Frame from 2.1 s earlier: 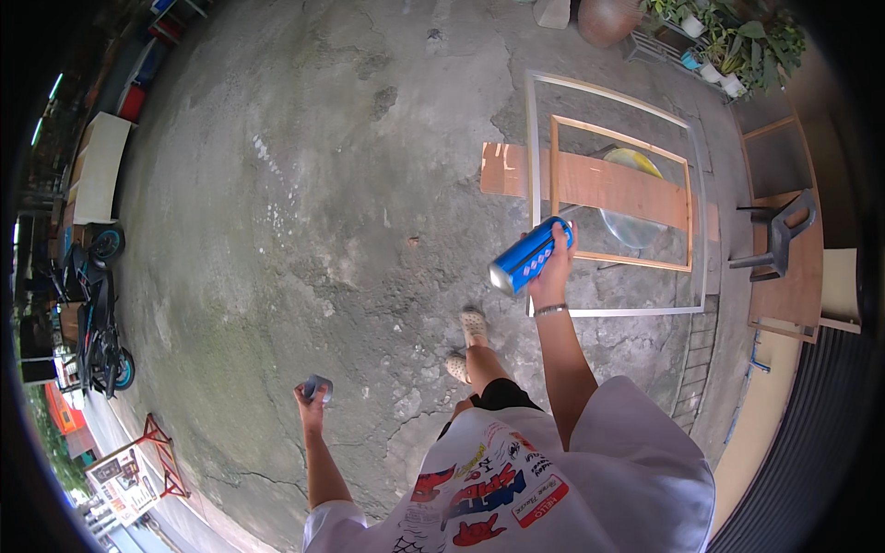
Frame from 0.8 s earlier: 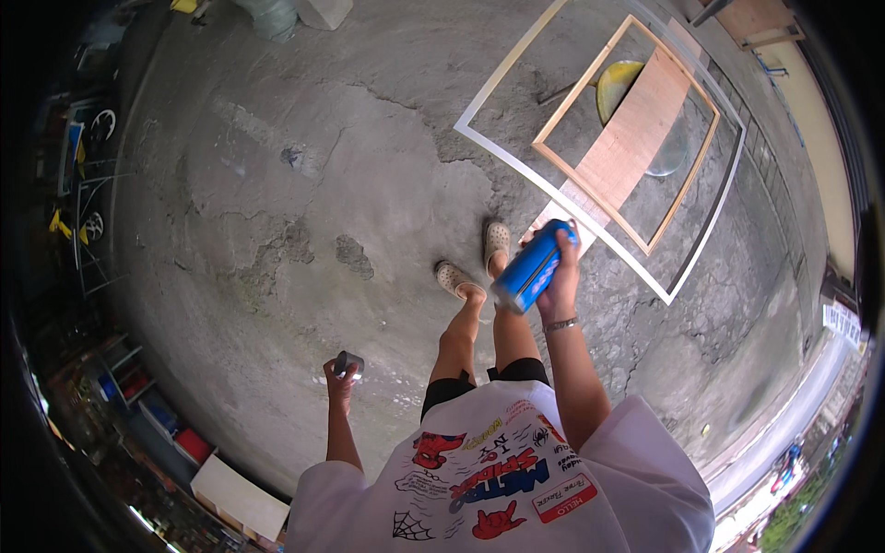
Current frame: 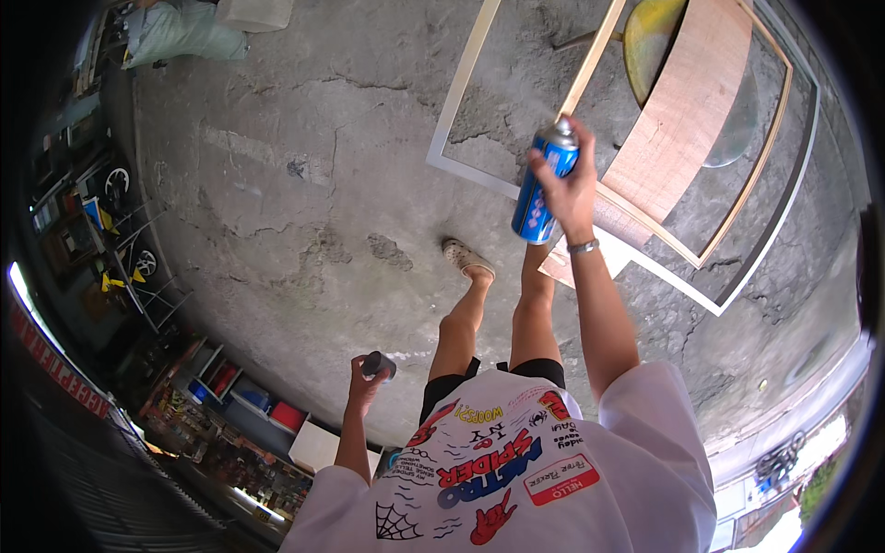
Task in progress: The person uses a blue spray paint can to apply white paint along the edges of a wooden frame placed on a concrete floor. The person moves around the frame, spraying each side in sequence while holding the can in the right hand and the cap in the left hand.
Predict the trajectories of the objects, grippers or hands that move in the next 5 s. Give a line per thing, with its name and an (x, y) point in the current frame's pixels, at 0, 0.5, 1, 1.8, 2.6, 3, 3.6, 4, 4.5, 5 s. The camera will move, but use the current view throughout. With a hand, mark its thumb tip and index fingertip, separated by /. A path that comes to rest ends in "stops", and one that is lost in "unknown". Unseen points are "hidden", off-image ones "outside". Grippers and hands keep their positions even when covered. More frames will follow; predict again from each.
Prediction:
blue spray paint can: (545, 182) (530, 171) (511, 240) (531, 151) (584, 24) (573, 76) outside outside (603, 8) outside
gray spray can cap: (379, 366) (371, 364) (358, 354) (319, 328) (310, 295) (305, 292) (301, 294) (305, 298) (300, 280) (290, 288)
left hand: (388, 371)/(369, 355) (381, 368)/(361, 354) (366, 358)/(348, 343) (327, 331)/(312, 316) (319, 303)/(300, 284) (315, 298)/(295, 281) (310, 298)/(289, 282) (316, 302)/(294, 287) (311, 286)/(288, 268) (303, 290)/(280, 276)
right hand: (531, 153)/(562, 120) (516, 144)/(547, 110) (494, 222)/(519, 180) (523, 118)/(563, 92) outside (558, 54)/(585, 30) outside outside outside unknown

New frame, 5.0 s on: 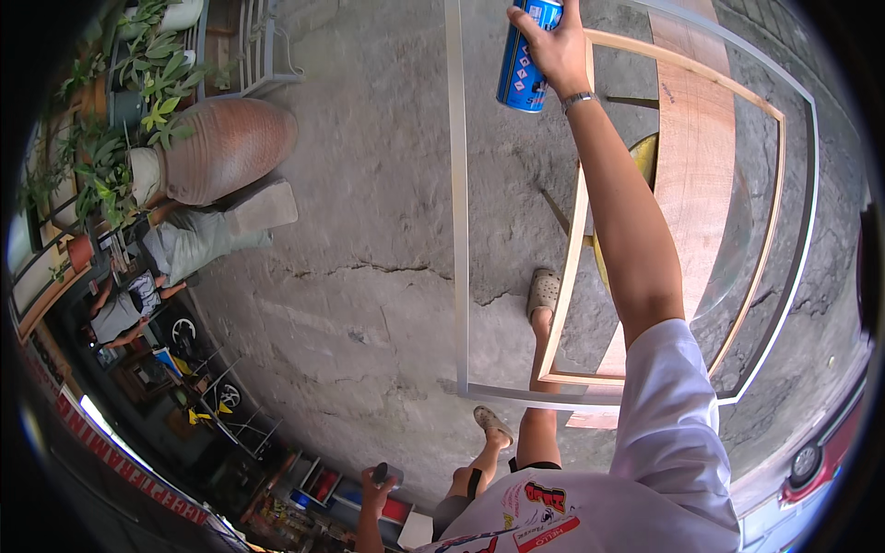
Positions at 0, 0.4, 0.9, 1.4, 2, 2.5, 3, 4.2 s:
blue spray paint can: (528, 53) (546, 149) (529, 62) (550, 294) (556, 203) (523, 417) (540, 532) outside
gray spray can cap: (387, 476) (390, 471) (390, 478) (389, 472) (389, 472) (393, 459) (396, 430) outside
left hand: (397, 478)/(377, 466) (399, 476)/(379, 463) (398, 482)/(378, 470) (398, 477)/(378, 464) (398, 475)/(379, 462) (402, 463)/(384, 448) (403, 436)/(389, 417) outside
right hand: (513, 9)/outside (518, 121)/(544, 76) (524, 22)/outside (523, 280)/(538, 221) (536, 168)/(572, 125) (505, 406)/(519, 372) (552, 540)/(593, 519) outside

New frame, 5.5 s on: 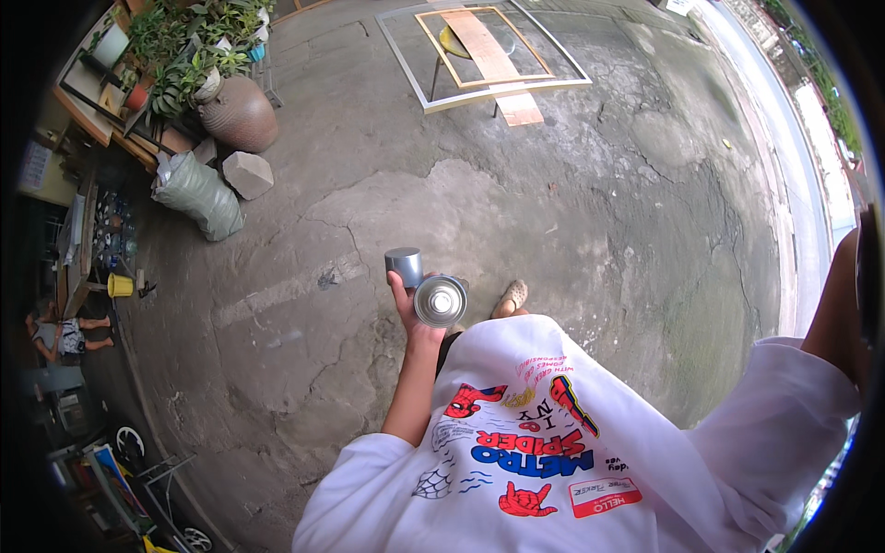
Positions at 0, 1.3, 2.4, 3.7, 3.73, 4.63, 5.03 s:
blue spray paint can: (440, 301) (596, 195) (653, 127) (588, 142) (592, 141) (584, 138) (580, 130)
gray spray can cap: (402, 267) (545, 181) (494, 121) (520, 181) (519, 181) (504, 173) (499, 175)
left hand: (385, 275)/(429, 273) (538, 176)/(561, 182) (504, 124)/(484, 118) (525, 188)/(516, 176) (523, 187)/(515, 175) (509, 182)/(501, 168) (504, 183)/(494, 169)
right hand: (761, 355)/(828, 150) (594, 231)/(643, 171) (667, 109)/(681, 126) (589, 135)/(606, 129) (596, 133)/(612, 131) (576, 136)/(593, 125) (572, 132)/(582, 118)

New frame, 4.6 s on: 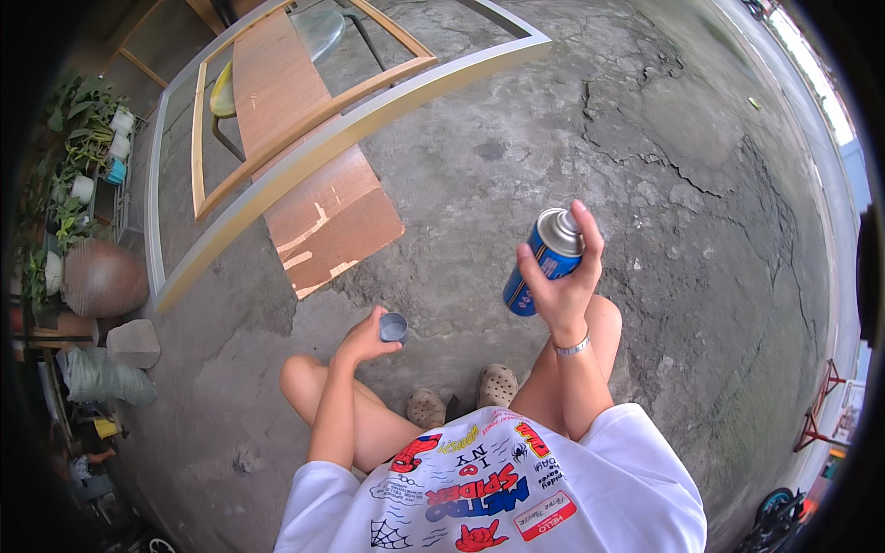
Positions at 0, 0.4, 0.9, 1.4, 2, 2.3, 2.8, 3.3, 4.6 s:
blue spray paint can: (543, 263) (525, 236) (612, 150) (570, 161) (523, 209) (527, 190) (592, 143) (560, 153) (616, 123)
gray spray can cap: (391, 328) (382, 334) (372, 351) (367, 353) (364, 350) stops
left hand: (402, 348)/(387, 315) (392, 354)/(374, 319) (381, 368)/(363, 338) (375, 368)/(355, 340) (376, 366)/(354, 338) (373, 366)/(352, 337) (369, 374)/(346, 346) (367, 371)/(343, 342) (372, 369)/(351, 340)
right hand: (520, 252)/(572, 208) (502, 243)/(527, 192) (603, 118)/(641, 101) (554, 135)/(586, 106) (503, 194)/(537, 148) (507, 173)/(534, 135) (582, 111)/(621, 91) (542, 125)/(577, 95) (609, 88)/(645, 80)

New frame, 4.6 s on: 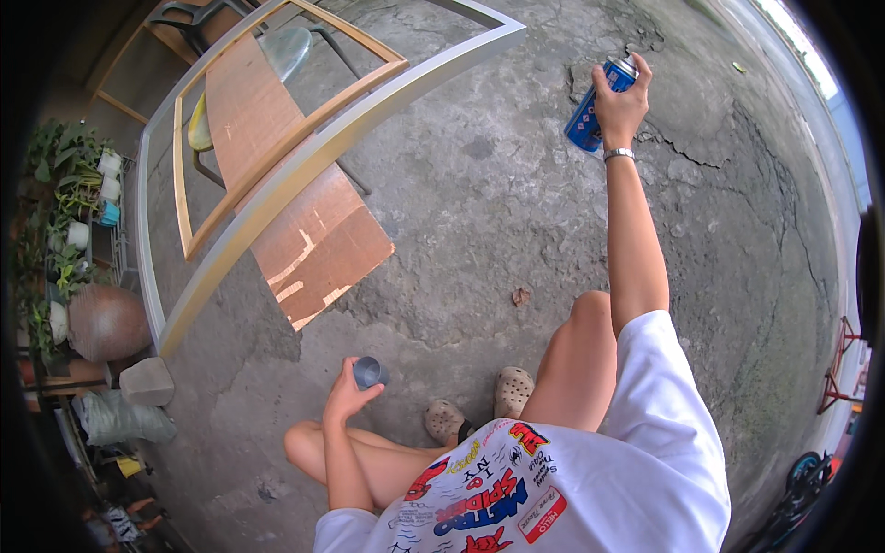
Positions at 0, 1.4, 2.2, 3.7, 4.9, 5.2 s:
blue spray paint can: (602, 105) (429, 298) (441, 279) (595, 123) (587, 297) (538, 344)
gray spray can cap: (368, 372) (381, 352) (381, 351) (389, 352) (404, 364) (416, 359)
left hand: (383, 388)/(358, 361) (392, 369)/(367, 337) (392, 369)/(369, 337) (399, 368)/(378, 335) (414, 383)/(399, 348) (420, 377)/(408, 342)
right hand: (590, 70)/(626, 56) (413, 308)/(415, 246) (420, 272)/(431, 210) (585, 82)/(629, 67) (595, 280)/(631, 234) (584, 291)/(591, 253)

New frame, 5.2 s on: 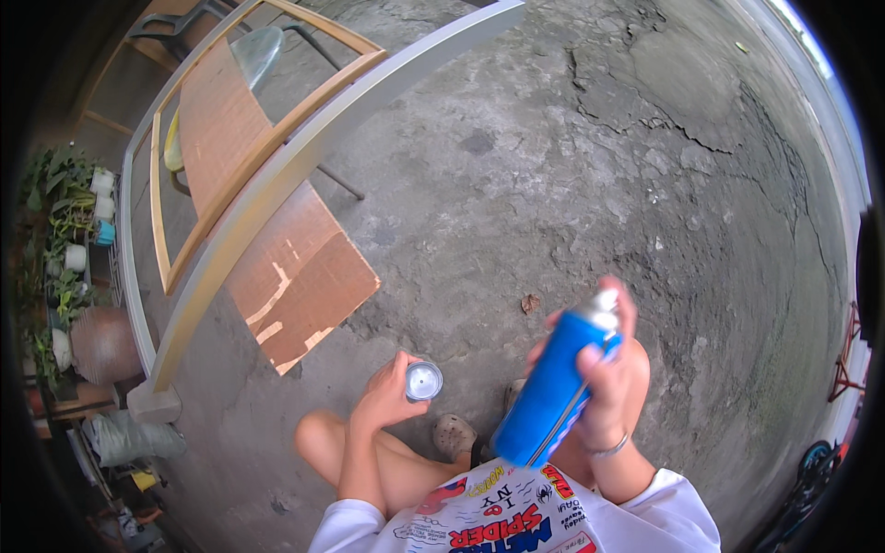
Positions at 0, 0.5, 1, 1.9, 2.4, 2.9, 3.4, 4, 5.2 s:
blue spray paint can: (556, 384) (548, 341) (645, 385) outside (328, 487) (422, 268) (259, 471) (368, 282) (245, 432)
gray spray can cap: (422, 380) (430, 382) (412, 470) (196, 546) (258, 547) outside (226, 547) (227, 548) (222, 541)
left hand: (427, 399)/(413, 362) (434, 404)/(417, 368) (428, 495)/(394, 451) (206, 551)/(191, 538) outside/(245, 534) outside/(227, 542) outside/(216, 533) stops
right hand: (613, 329)/(618, 272) (600, 273)/(641, 222) (688, 332)/(682, 302) (344, 535)/(440, 472) (304, 452)/(363, 386) (417, 204)/(513, 171) (240, 436)/(267, 384) (356, 212)/(462, 168) (227, 401)/(265, 346)

